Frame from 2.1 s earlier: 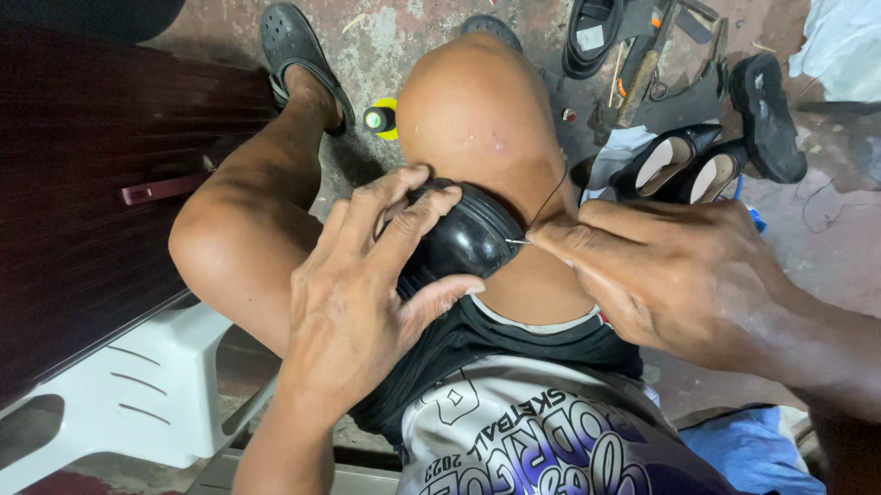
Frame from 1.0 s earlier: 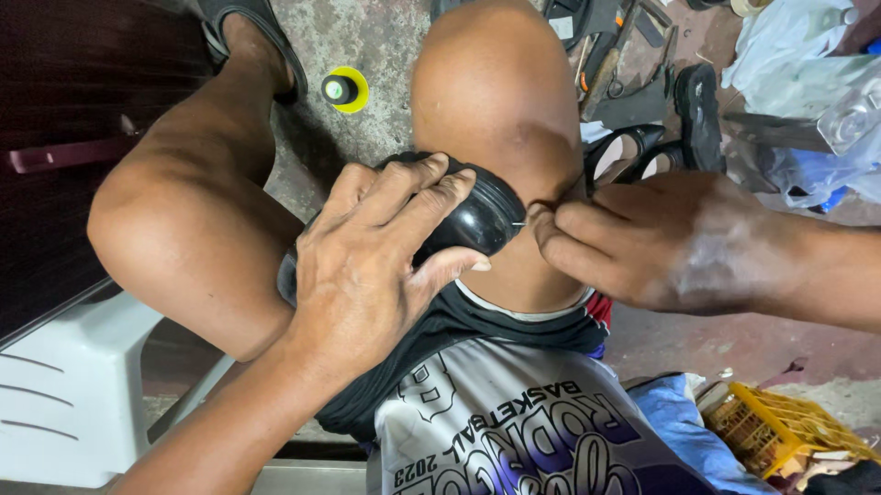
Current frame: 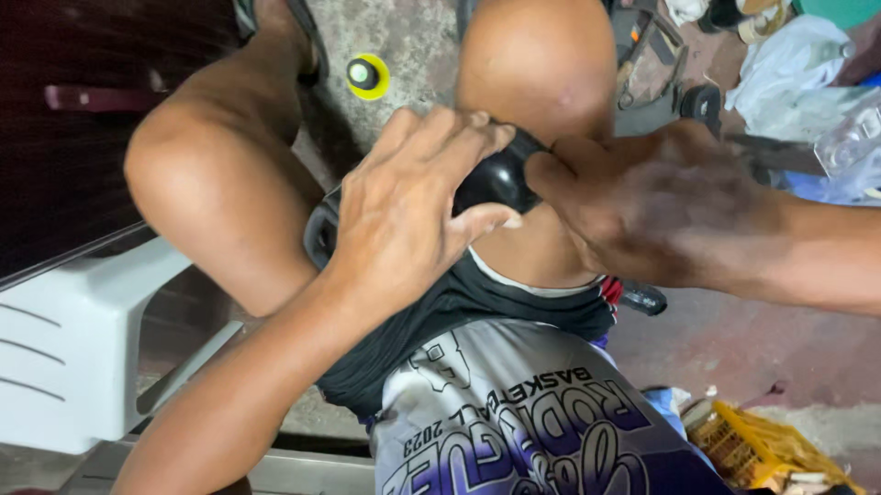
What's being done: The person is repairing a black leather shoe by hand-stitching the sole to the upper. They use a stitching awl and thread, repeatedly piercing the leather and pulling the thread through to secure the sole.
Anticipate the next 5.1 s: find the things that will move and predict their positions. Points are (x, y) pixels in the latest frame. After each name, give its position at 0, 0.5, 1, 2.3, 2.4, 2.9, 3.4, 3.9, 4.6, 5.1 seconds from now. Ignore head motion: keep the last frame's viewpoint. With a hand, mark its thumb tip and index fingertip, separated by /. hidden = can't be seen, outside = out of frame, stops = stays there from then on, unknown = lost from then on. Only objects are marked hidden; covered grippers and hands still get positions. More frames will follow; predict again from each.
black leather lace-up shoe: (461, 186) (462, 209) (450, 208) (466, 207) (467, 207) (471, 199) (471, 194) (468, 204) (446, 215) (449, 226)
wooden-handled stitching awl: (646, 193) (694, 186) (706, 204) (706, 204) (706, 204) (706, 204) (706, 204) (706, 204) (640, 218) (642, 229)
black stitching thread: hidden (270, 337) (308, 362) (384, 310) (375, 317) (386, 309) (352, 341) hidden hidden (337, 323)
left hand: (517, 222)/(504, 125) (344, 331)/(322, 307) (198, 361)/(214, 349) (368, 322)/(378, 292) (375, 328)/(364, 293) (368, 320)/(359, 307) (310, 341)/(324, 341) (442, 255)/(454, 229) (427, 251)/(441, 235) (422, 257)/(438, 240)
right hand: (574, 202)/(578, 189) (585, 263)/(577, 201) (404, 280)/(375, 242) (432, 263)/(413, 229) (431, 264)/(412, 228) (433, 262)/(416, 228) (427, 262)/(414, 228) (466, 313)/(452, 228) (659, 242)/(645, 220) (655, 252)/(650, 232)

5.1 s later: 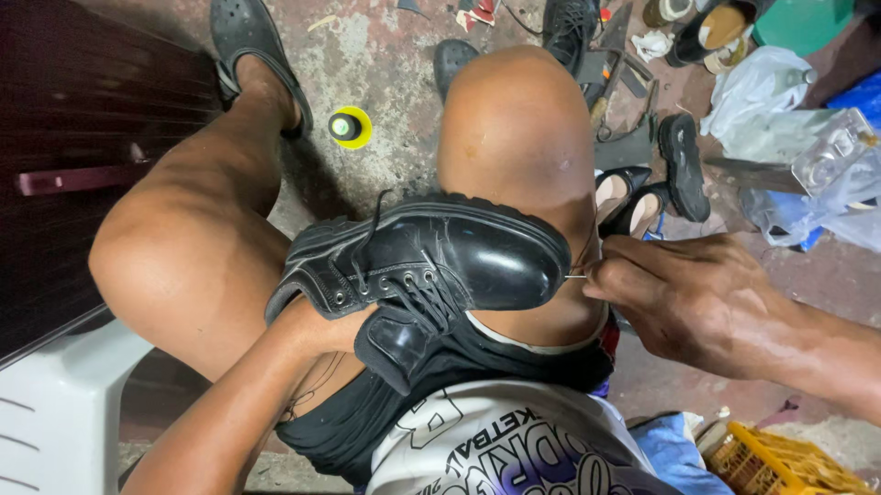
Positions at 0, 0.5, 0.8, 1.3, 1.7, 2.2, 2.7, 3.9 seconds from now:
black leather lace-up shoe: (424, 271) (420, 271) (422, 273) (420, 267) (411, 263) (419, 261) (408, 257) (413, 272)
wooden-handled stitching awl: (597, 278) (591, 279) (589, 285) (585, 288) (574, 273) hidden hidden hidden
black stitching thread: (314, 385) (319, 380) (318, 381) (317, 383) (315, 378) (319, 374) (306, 388) (561, 255)
left hand: (398, 306)/(413, 287) (398, 301)/(413, 280) (402, 296)/(417, 274) (402, 293)/(417, 267) (401, 292)/(416, 262) (399, 297)/(413, 263) (400, 294)/(413, 257) (342, 357)/(345, 330)
right hand: (613, 298)/(605, 280) (627, 298)/(601, 283) (629, 306)/(606, 294) (607, 296)/(596, 294) (587, 290)/(579, 279) (599, 300)/(565, 276) (588, 293)/(590, 291) (643, 284)/(704, 272)

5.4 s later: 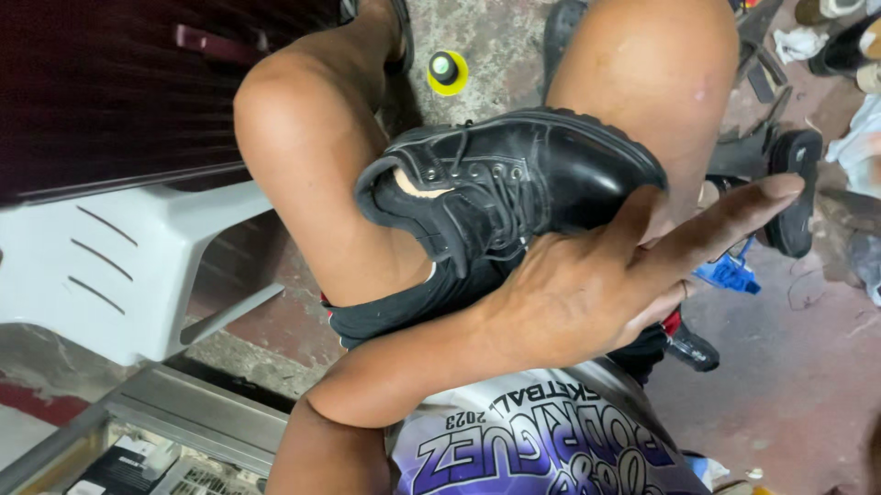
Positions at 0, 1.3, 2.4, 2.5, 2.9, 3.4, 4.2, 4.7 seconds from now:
black leather lace-up shoe: (512, 186) (516, 192) (524, 183) (522, 185) (498, 191) (489, 188) (485, 201) (561, 183)
wooden-handled stitching awl: hidden (690, 245) (702, 236) (695, 233) (734, 279) (750, 239) (790, 226) (811, 219)
black stitching thread: (684, 286) hidden (326, 252) (325, 245) (639, 226) (784, 247) (709, 189) (675, 162)
left hand: (674, 282)/(725, 215) (439, 240)/(433, 237) (448, 241)/(460, 209) (452, 242)/(462, 223) (449, 225)/(457, 219) (454, 235)/(467, 214) (447, 246)/(460, 241) (505, 224)/(444, 141)
right hand: (774, 190)/(782, 179) (609, 239)/(682, 179) (618, 245)/(695, 180) (610, 248)/(678, 184) (652, 306)/(708, 185) (718, 234)/(707, 244) (669, 126)/(672, 164) (819, 180)/(785, 151)

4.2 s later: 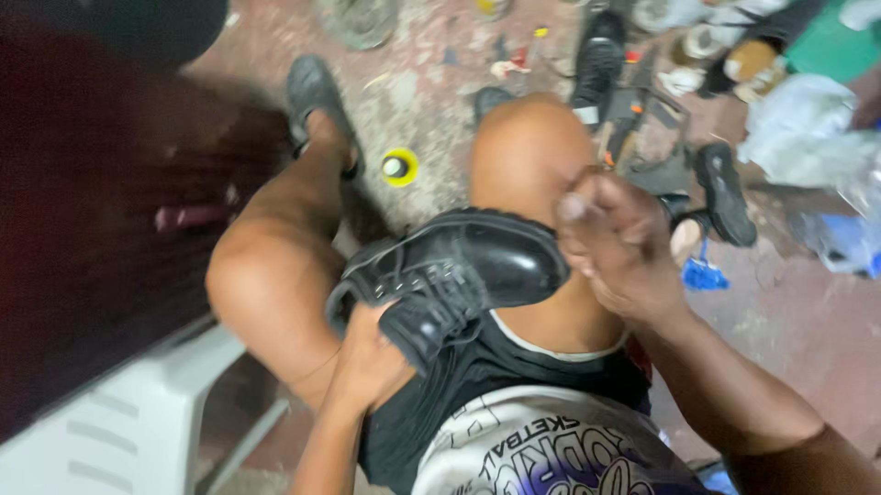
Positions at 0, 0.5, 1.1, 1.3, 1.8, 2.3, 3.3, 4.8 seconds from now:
black leather lace-up shoe: (447, 275) (497, 268) (522, 254) (516, 251) (493, 240) (465, 238) (446, 235) (456, 263)
wooden-handled stitching awl: (690, 255) (708, 243) (655, 288) (657, 285) (642, 264) (594, 265) (584, 256) (661, 259)
black stitching thread: (626, 230) (596, 211) (596, 211) (596, 211) (596, 211) (596, 211) (596, 211) hidden
left hand: (423, 323)/(433, 316) (460, 311)/(392, 264) (571, 301)/(565, 218) (562, 302)/(557, 221) (547, 287)/(545, 218) (531, 282)/(530, 218) (520, 276)/(522, 217) (382, 341)/(361, 324)
right hand: (572, 200)/(584, 226) (702, 211)/(670, 193) (620, 284)/(598, 260) (630, 289)/(605, 259) (622, 278)/(595, 261) (603, 276)/(585, 273) (563, 253)/(572, 251) (476, 305)/(501, 308)

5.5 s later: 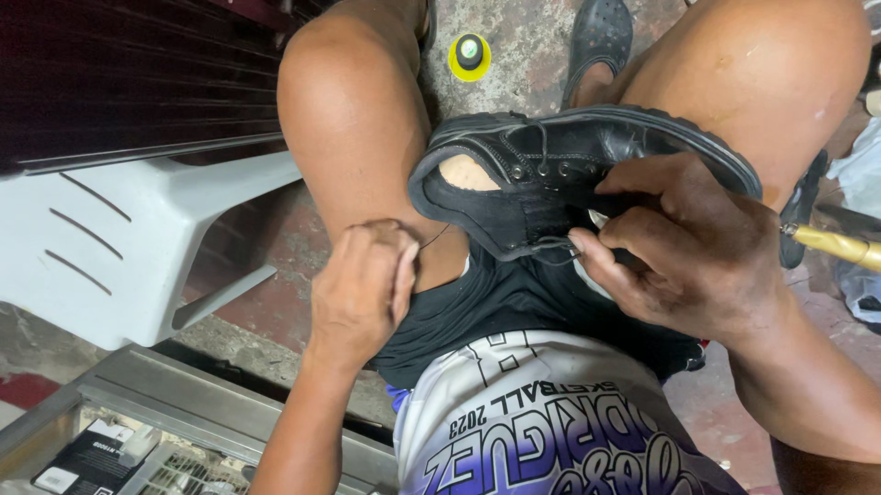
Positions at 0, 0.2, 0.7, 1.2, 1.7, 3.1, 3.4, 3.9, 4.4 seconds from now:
black leather lace-up shoe: (578, 176) (581, 172) (586, 165) (570, 184) (533, 199) (537, 183) (545, 186) (541, 177) (681, 166)
wooden-handled stitching awl: (833, 243) (833, 243) (833, 243) (785, 246) (750, 248) (743, 243) (776, 238) (762, 239) (873, 265)
black stitching thread: (434, 238) (439, 237) (452, 236) (610, 215) (703, 204) (723, 187) (733, 192) (716, 182) (752, 224)
left hand: (407, 249)/(401, 242) (399, 263)/(394, 254) (413, 281)/(415, 286) (523, 226)/(538, 205) (481, 239)/(498, 216) (509, 211)/(525, 186) (500, 224)/(504, 217) (488, 238)/(511, 201) (491, 234)/(498, 222)
right hand: (574, 236)/(618, 243) (575, 238)/(616, 240) (565, 242)/(604, 237) (694, 308)/(753, 198) (776, 270)/(761, 250) (732, 261)/(762, 237) (765, 257)/(785, 231) (721, 249)/(794, 254) (787, 272)/(856, 273)

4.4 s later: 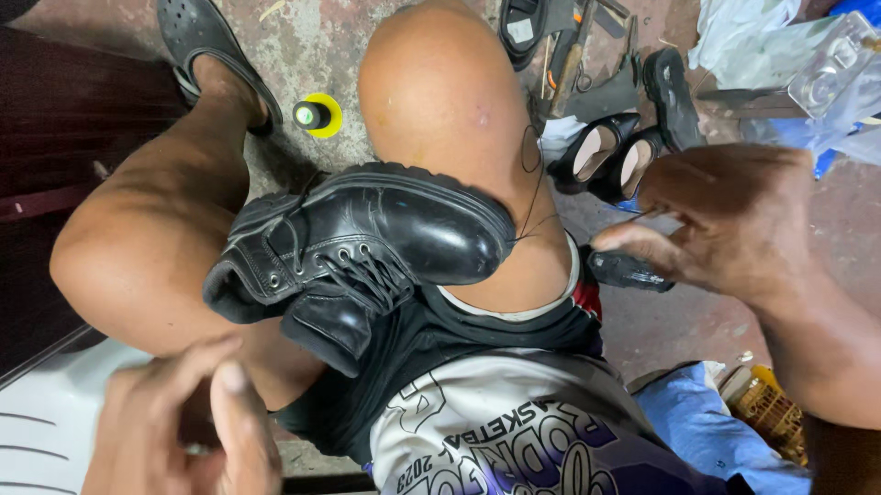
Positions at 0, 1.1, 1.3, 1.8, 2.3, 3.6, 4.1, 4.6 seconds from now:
black leather lace-up shoe: (361, 254) (361, 254) (361, 254) (361, 254) (361, 254) (337, 257) (366, 258) (373, 246)
wooden-handled stitching awl: (661, 210) (668, 238) (576, 262) (611, 249) (653, 234) (560, 226) (555, 247) (570, 243)
black stitching thread: (540, 220) (576, 245) (539, 285) (543, 284) (560, 252) (157, 359) (198, 370) (538, 244)
left hand: (278, 360)/(284, 343) (533, 297)/(542, 216) (558, 304)/(556, 208) (560, 303)/(512, 207) (284, 383)/(274, 357) (242, 343)/(233, 318) (353, 300)/(360, 276) (344, 288)/(338, 247)
right hand: (599, 243)/(663, 216) (595, 274)/(599, 264) (544, 262)/(557, 248) (712, 151)/(701, 140) (664, 255)/(639, 191) (495, 258)/(536, 186) (500, 299)/(519, 177) (525, 268)/(530, 234)

